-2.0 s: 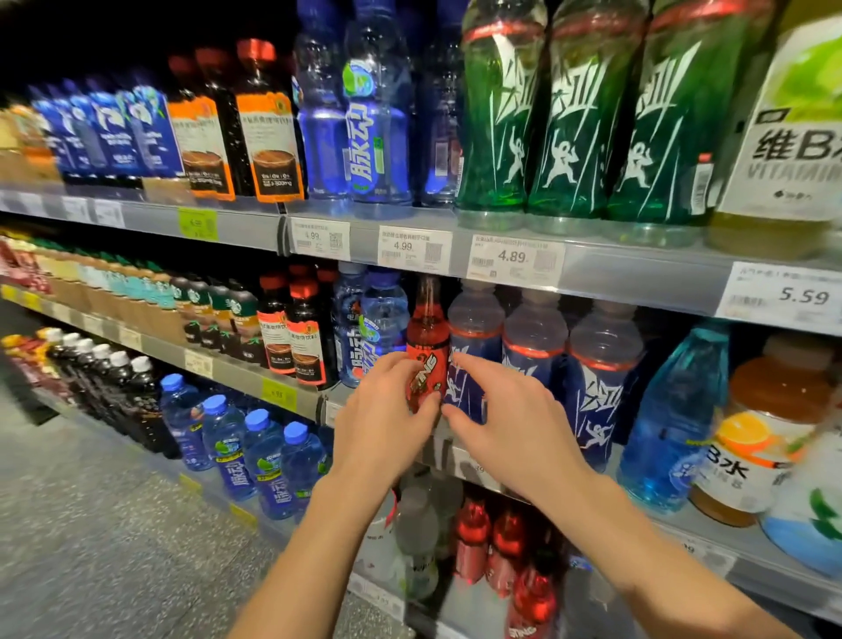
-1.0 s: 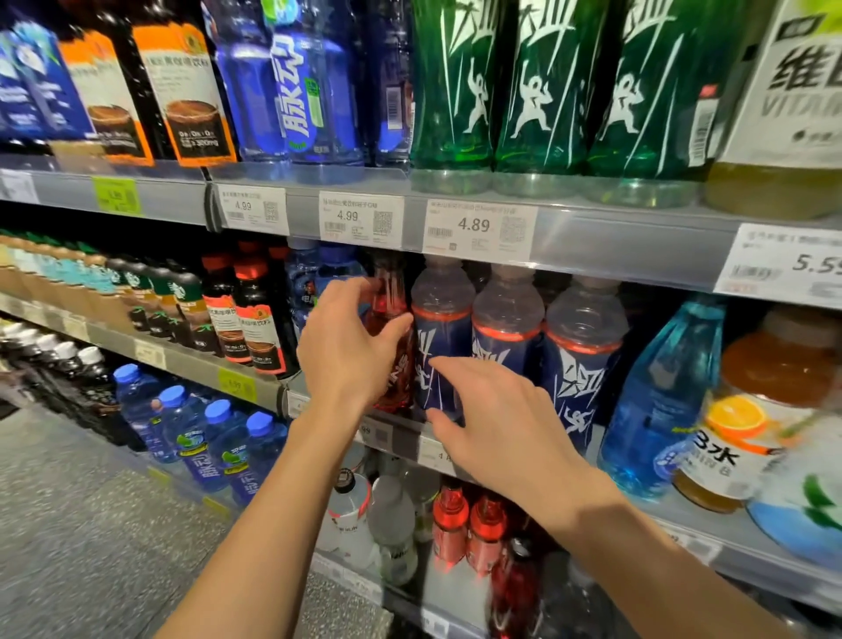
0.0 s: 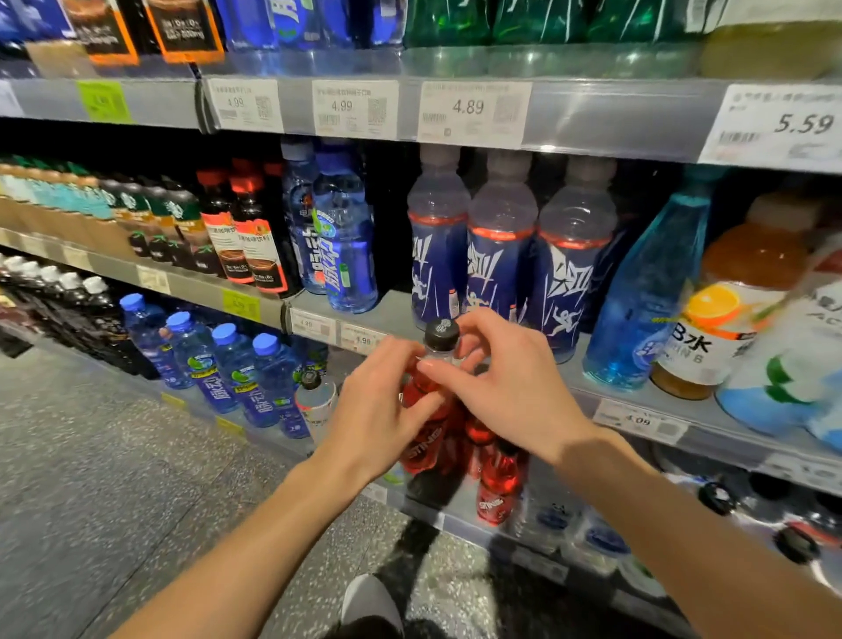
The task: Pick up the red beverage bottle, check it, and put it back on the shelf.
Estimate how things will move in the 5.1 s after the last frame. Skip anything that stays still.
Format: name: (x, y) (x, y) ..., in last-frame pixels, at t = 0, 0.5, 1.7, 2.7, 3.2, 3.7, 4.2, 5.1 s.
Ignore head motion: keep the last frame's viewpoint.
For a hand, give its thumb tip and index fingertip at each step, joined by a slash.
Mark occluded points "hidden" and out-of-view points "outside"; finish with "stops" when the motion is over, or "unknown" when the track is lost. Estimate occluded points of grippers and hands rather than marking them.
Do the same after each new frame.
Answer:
red drink bottle with black cap: (429, 406) (461, 454) (466, 467) (461, 461) stops
left hand: (444, 392)/(426, 366) (471, 453)/(444, 429) (438, 507)/(450, 442) (445, 427)/(429, 406) (412, 356)/(396, 333) (410, 333)/(397, 312) (426, 312)/(402, 277) (452, 289)/(410, 241)
right hand: (419, 362)/(447, 340) (449, 423)/(464, 410) (451, 444)/(474, 426) (492, 403)/(497, 347) (449, 367)/(460, 308) (440, 356)/(449, 296) (417, 329)/(423, 286) (481, 333)/(486, 289)

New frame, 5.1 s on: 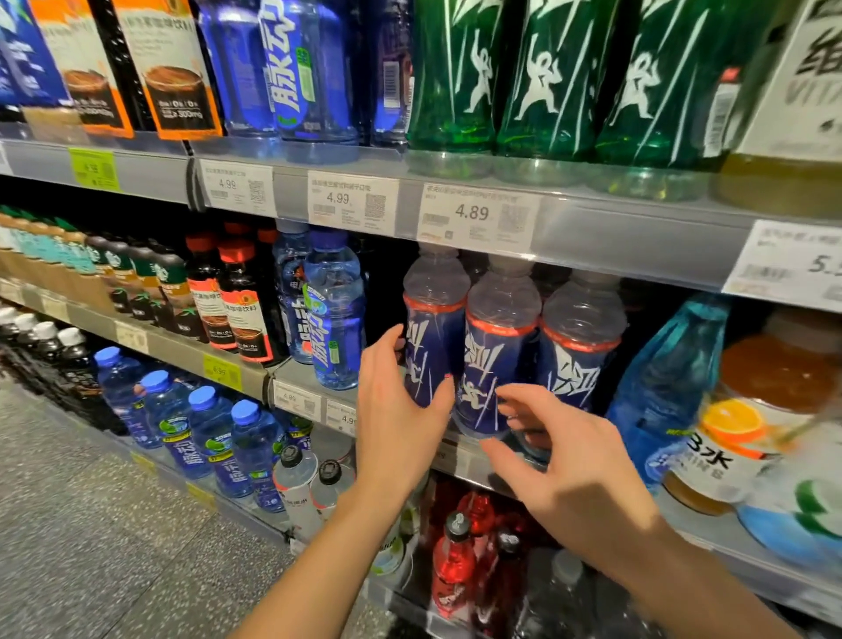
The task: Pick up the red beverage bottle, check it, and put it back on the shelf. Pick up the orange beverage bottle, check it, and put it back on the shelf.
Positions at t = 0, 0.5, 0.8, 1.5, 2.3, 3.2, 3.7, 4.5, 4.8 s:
orange vitamin B drink bottle: (739, 424) (739, 424) (739, 424) (736, 418) (806, 483) outside outside hidden hidden
left hand: (450, 378)/(406, 324) (654, 494)/(636, 399) (718, 451)/(678, 362) (835, 440)/(815, 406) outside outside unknown
right hand: (482, 442)/(488, 389) (674, 539)/(659, 478) (802, 586)/(788, 518) outside outside outside unknown

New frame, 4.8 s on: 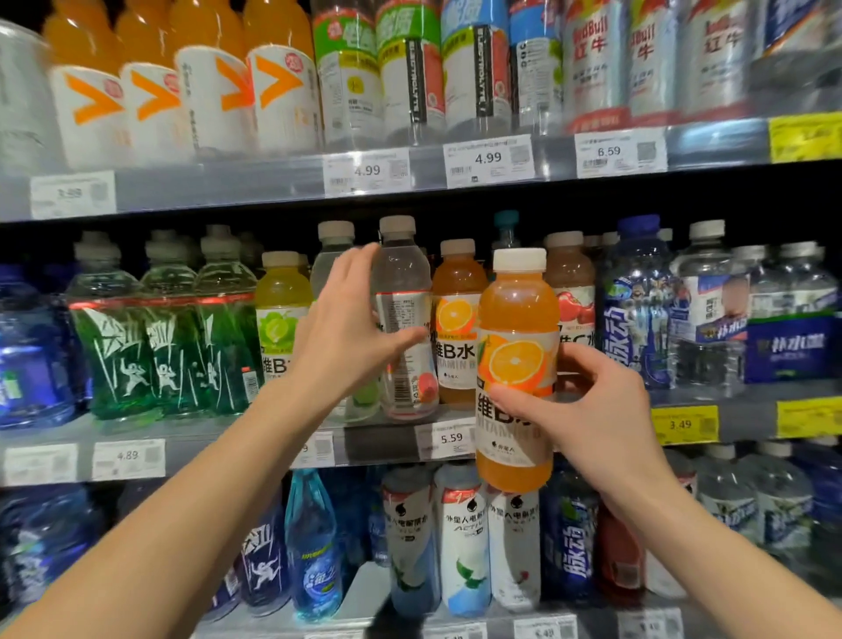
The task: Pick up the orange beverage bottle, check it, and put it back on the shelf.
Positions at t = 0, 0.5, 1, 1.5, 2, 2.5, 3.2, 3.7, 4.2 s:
orange vitamin B drink bottle: (517, 373) (573, 355) (605, 360) (610, 348) (599, 319) (534, 306) (519, 324) (523, 323) (526, 329)
blue glass bottle with teal cap: (507, 240) (507, 240) (507, 240) (536, 312) (487, 333) (425, 412) (376, 436) (383, 449) (394, 454)
left hand: (435, 330)/(381, 240) (483, 298)/(469, 255) (509, 270)/(510, 246) (541, 221)/(526, 231) (482, 187)/(467, 239) (434, 275)/(421, 321) (398, 309)/(385, 355) (409, 325)/(397, 367) (421, 327)/(411, 368)
right hand: (489, 393)/(520, 352) (545, 369)/(578, 340) (582, 376)/(615, 352) (590, 369)/(620, 344) (575, 337)/(602, 314) (505, 317)/(531, 306) (486, 326)/(525, 308) (495, 348)/(533, 314) (503, 364)/(537, 319)

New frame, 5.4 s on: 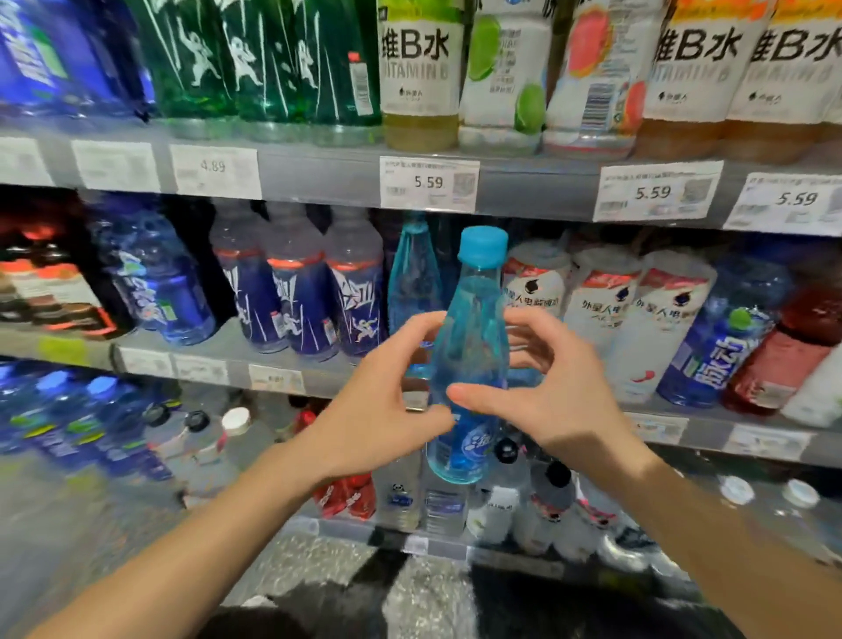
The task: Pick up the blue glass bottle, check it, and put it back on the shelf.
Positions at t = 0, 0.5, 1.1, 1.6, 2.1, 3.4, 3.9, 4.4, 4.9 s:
blue glass bottle with teal cap: (470, 362) (464, 334) (469, 319) (469, 301) (467, 296) (468, 323) stops
clear lime-label bottle with white cap: (508, 66) (508, 66) (508, 66) (508, 66) (508, 66) (508, 66) (508, 66) outside (568, 67)
left hand: (452, 402)/(470, 324) (454, 387)/(443, 307) (461, 359)/(442, 292) (451, 354)/(436, 281) (477, 361)/(442, 295) (445, 261)/(437, 236) outside outside (583, 80)/outside
right hand: (448, 391)/(475, 327) (437, 375)/(465, 315) (449, 348)/(479, 296) (449, 326)/(484, 268) (459, 315)/(483, 278) (537, 215)/(544, 175) (601, 95)/(612, 27) (639, 107)/(652, 35) (601, 106)/(636, 30)

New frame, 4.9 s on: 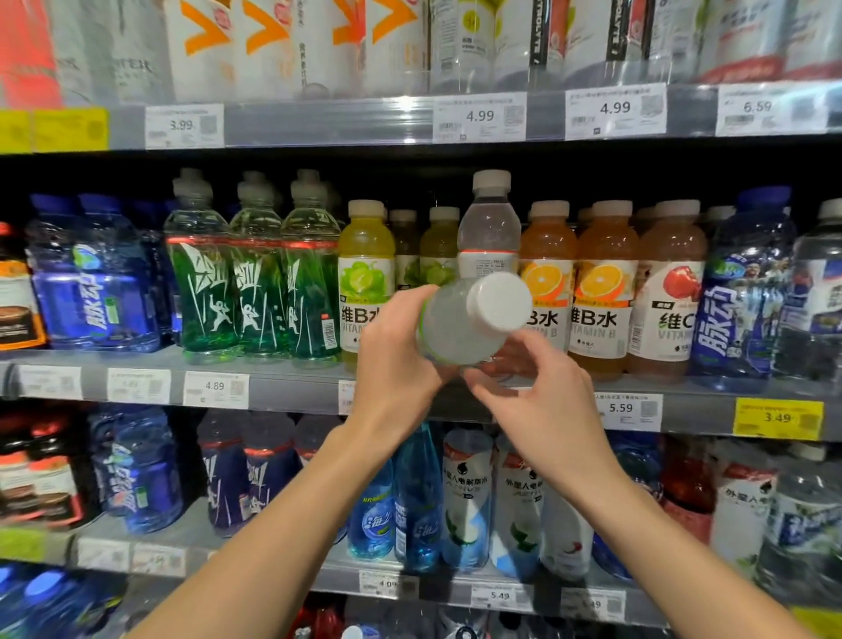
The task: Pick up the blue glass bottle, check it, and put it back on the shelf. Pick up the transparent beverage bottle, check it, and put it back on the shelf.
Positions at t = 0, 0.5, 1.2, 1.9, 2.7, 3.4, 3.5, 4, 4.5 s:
clear lime-label bottle with white cap: (466, 320) (452, 343) (344, 447) (237, 553) outside outside outside outside outside
left hand: (462, 348)/(441, 289) (416, 371)/(409, 301) (341, 514)/(312, 445) (222, 620)/(214, 550) outside outside outside outside/(145, 585) outside
right hand: (465, 375)/(479, 335) (405, 403)/(454, 308) (278, 515)/(307, 435) (183, 621)/(209, 526) outside/(177, 591) outside/(195, 619) outside/(196, 619) outside/(207, 617) outside/(197, 617)

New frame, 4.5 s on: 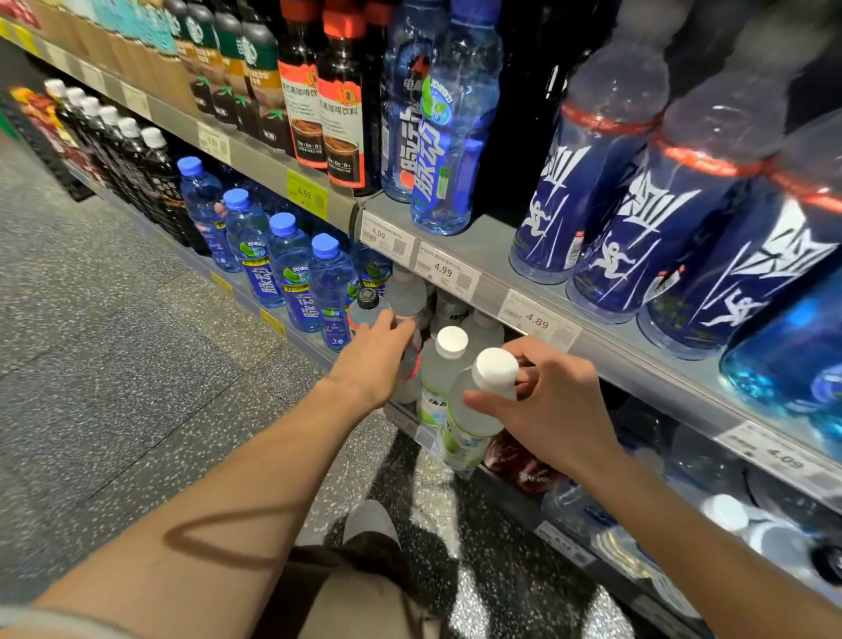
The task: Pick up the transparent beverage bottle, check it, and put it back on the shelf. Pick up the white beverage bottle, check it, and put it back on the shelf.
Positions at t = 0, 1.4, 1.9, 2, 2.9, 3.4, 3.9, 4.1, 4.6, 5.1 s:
clear lime-label bottle with white cap: (476, 408) (393, 359) (393, 352) (398, 349) (402, 353) (401, 352) (406, 334) stops
white bottle with black cap and red stripe: (405, 362) (341, 424) (347, 414) (349, 411) (348, 403) (346, 403) (379, 404) (421, 422) (706, 487) outside
left hand: (396, 370)/(403, 343) (343, 414)/(355, 394) (350, 404)/(361, 385) (350, 399)/(361, 381) (351, 394)/(359, 372) (348, 392)/(361, 374) (386, 393)/(400, 370) (437, 402)/(445, 375) (721, 594)/(739, 433) outside
right hand: (463, 395)/(495, 358) (379, 345)/(410, 325) (380, 329)/(413, 308) (385, 328)/(416, 307) (389, 331)/(423, 311) (388, 340)/(416, 311) (408, 430)/(399, 365) (401, 463)/(427, 379) (673, 530)/(741, 453) outside

